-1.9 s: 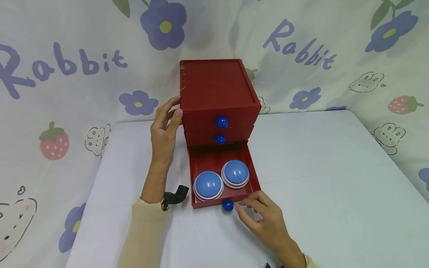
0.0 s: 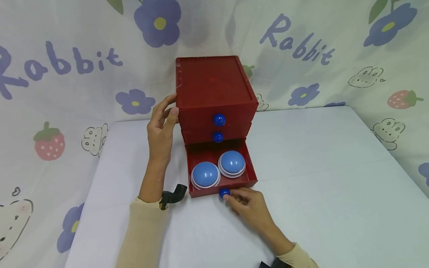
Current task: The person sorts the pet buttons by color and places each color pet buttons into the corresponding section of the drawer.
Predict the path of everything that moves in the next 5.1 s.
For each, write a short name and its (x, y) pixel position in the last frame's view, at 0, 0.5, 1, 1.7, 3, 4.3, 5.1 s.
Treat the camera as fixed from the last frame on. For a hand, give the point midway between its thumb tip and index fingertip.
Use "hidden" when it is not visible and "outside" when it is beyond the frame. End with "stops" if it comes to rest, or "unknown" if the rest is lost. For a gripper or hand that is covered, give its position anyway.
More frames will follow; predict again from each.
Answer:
red plastic drawer with blue knob: (220, 171) (220, 170) (219, 168) (220, 167) (218, 163) (218, 161) (217, 159)
right hand: (219, 199) (217, 196) (217, 193) (217, 191) (215, 183) (214, 178) (213, 174)

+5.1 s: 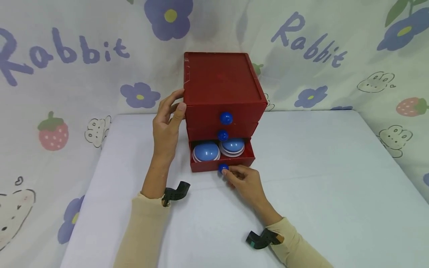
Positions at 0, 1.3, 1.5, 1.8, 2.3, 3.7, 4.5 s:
red plastic drawer with blue knob: (221, 158) (221, 155) (220, 154) (221, 154) (220, 152) (218, 145) (218, 142)
right hand: (217, 173) (216, 169) (216, 167) (216, 165) (215, 162) (213, 153) (213, 149)

